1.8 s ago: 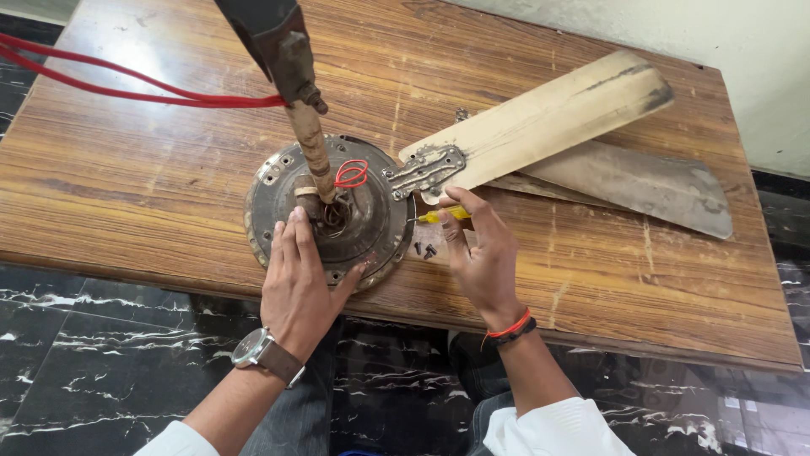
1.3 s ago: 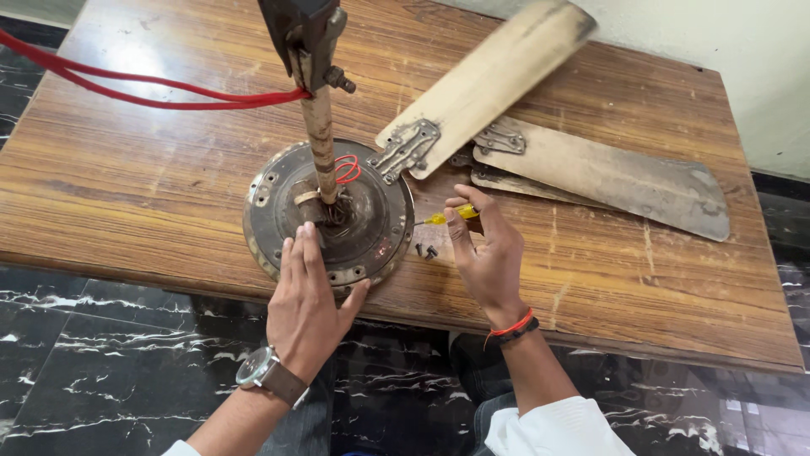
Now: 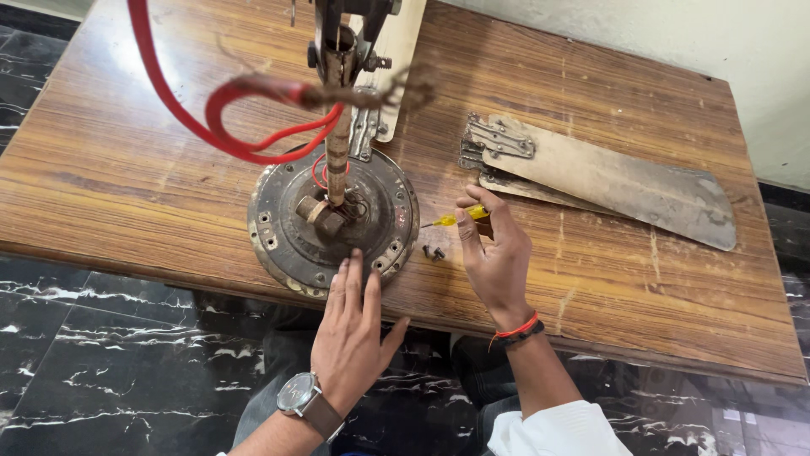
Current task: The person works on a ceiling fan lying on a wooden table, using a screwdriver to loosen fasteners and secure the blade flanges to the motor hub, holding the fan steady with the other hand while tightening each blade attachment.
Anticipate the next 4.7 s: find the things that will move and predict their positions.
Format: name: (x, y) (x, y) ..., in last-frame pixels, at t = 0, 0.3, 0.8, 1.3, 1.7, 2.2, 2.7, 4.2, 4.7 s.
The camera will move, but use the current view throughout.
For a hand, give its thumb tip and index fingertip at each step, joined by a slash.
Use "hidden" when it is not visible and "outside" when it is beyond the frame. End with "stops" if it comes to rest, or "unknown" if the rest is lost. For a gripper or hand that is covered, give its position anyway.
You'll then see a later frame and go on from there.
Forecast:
yellow screwdriver: (457, 218) (459, 216) (468, 215) (487, 210) (496, 210) (512, 224) (508, 225) (530, 226) (535, 225)
left hand: (403, 319)/(370, 268) (416, 321)/(386, 269) (441, 307)/(414, 264) (449, 292)/(424, 254) (434, 294)/(416, 256) (340, 264)/(287, 203) (343, 263)/(295, 174) (363, 257)/(311, 181) (348, 268)/(326, 188)
right hand: (457, 214)/(469, 188) (461, 212)/(472, 186) (471, 209)/(482, 184) (498, 196)/(517, 177) (514, 194)/(522, 180) (546, 199)/(538, 190) (538, 196)/(526, 193) (566, 179)/(550, 179) (584, 172)/(540, 172)

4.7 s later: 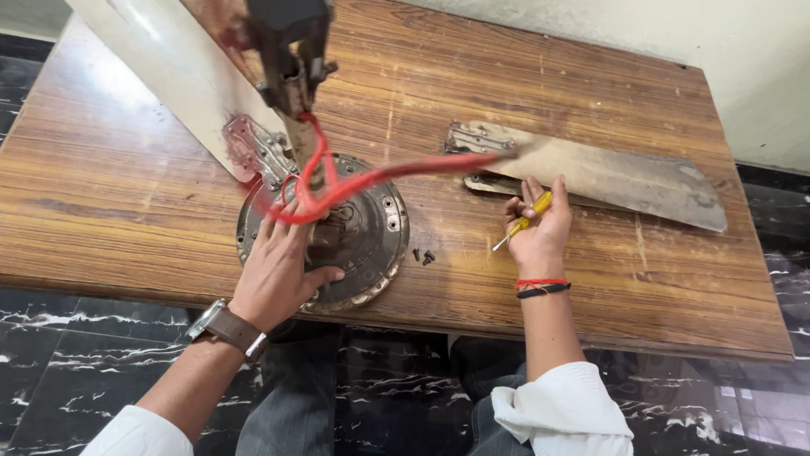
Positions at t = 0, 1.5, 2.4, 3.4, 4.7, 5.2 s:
yellow screwdriver: (523, 222) (480, 287) (455, 291) (448, 279) (450, 279) (467, 274)
beige fan blade with metal flange: (587, 171) (545, 215) stops
right hand: (567, 167)/(524, 168) (486, 236)/(492, 240) (436, 264)/(436, 267) (427, 258)/(432, 259) (430, 262)/(439, 263) (447, 270)/(459, 253)

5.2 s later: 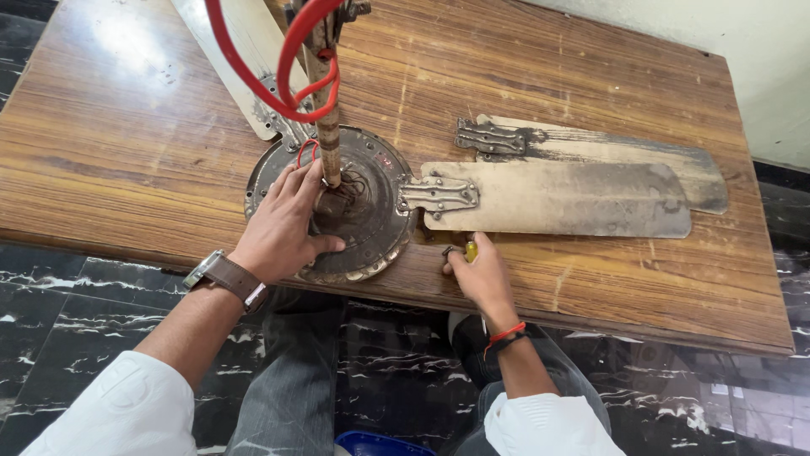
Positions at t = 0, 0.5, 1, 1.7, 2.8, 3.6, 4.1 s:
yellow screwdriver: (472, 256) (459, 254) (469, 255) (505, 276) (488, 277) (476, 290) (475, 293)
beige fan blade with metal flange: (548, 198) (548, 198) (548, 198) (548, 198) (551, 202) (551, 217) (553, 226)
right hand: (452, 251)/(464, 234) (441, 248)/(460, 253) (451, 255)/(460, 255) (490, 229)/(487, 231) (488, 228)/(489, 230) (486, 237)/(487, 242) (489, 247)/(487, 248)

